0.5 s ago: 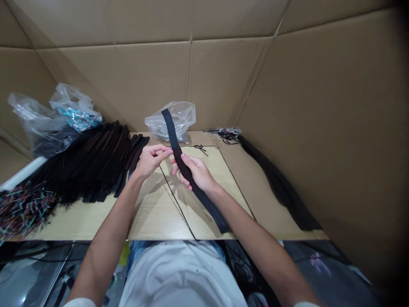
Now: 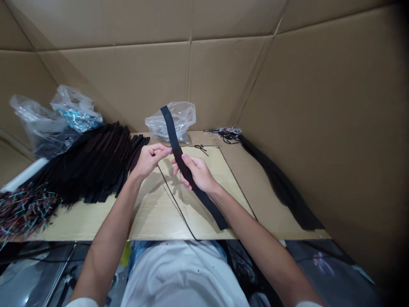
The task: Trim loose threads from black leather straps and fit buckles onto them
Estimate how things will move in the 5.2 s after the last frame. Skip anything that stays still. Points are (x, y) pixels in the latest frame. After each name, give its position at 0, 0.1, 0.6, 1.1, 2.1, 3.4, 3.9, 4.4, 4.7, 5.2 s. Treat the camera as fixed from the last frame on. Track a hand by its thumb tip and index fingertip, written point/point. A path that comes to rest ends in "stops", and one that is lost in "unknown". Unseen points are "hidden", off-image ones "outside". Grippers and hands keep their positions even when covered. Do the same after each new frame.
left hand: (172, 150)/(170, 155) (172, 151)/(171, 155) (173, 149)/(171, 153) (172, 150)/(168, 155) (173, 149)/(171, 151) (173, 147)/(174, 151) (175, 148)/(169, 155) (173, 148)/(179, 152) (173, 146)/(170, 154) (171, 147)/(172, 152)
right hand: (182, 154)/(173, 163) (182, 154)/(172, 166) (182, 151)/(172, 163) (179, 155)/(177, 164) (183, 153)/(180, 159) (183, 151)/(172, 161) (179, 154)/(170, 164) (181, 153)/(169, 164) (181, 153)/(171, 161) (179, 154)/(169, 165)

